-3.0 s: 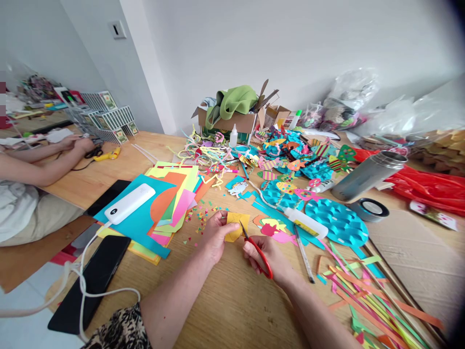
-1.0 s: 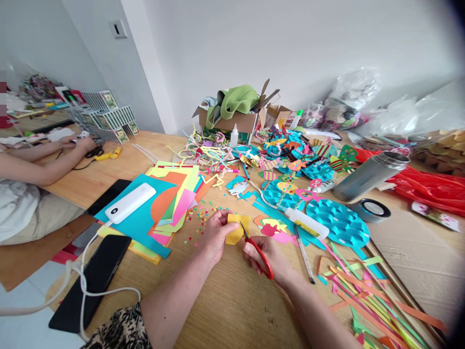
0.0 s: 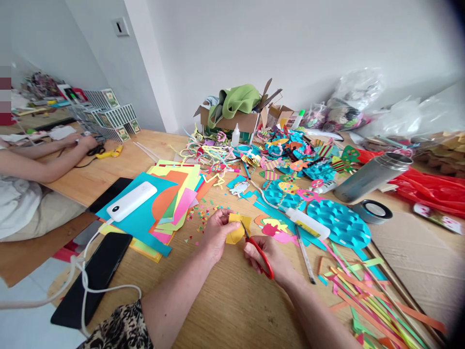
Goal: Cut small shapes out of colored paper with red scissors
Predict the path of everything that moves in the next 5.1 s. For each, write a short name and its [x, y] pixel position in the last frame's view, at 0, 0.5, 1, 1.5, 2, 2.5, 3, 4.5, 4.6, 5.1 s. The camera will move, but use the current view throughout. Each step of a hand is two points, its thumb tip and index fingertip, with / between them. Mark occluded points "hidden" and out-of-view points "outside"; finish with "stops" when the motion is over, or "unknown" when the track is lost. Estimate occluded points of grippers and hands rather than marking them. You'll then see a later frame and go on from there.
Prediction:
small yellow paper piece: [238, 228] [239, 229] [239, 229] [239, 230] [239, 231] [239, 231] [240, 229] [247, 225] stops

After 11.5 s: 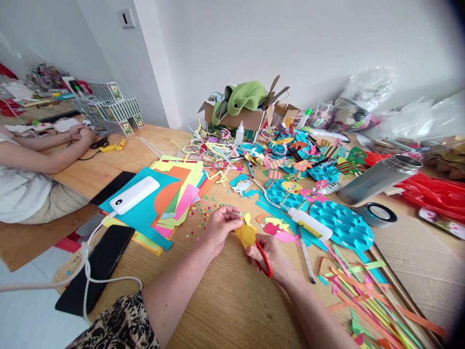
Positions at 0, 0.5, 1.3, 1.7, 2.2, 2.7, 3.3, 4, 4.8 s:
small yellow paper piece: [246, 233] [246, 233] [246, 233] [245, 234] [245, 234] [244, 234] [244, 236] [239, 236] [238, 239]
right hand: [242, 250]/[252, 256] [244, 251]/[251, 257] [244, 254]/[251, 257] [234, 261]/[247, 255] [233, 255]/[248, 255] [235, 253]/[250, 256] [236, 254]/[250, 257] [235, 250]/[251, 256] [237, 249]/[252, 258]

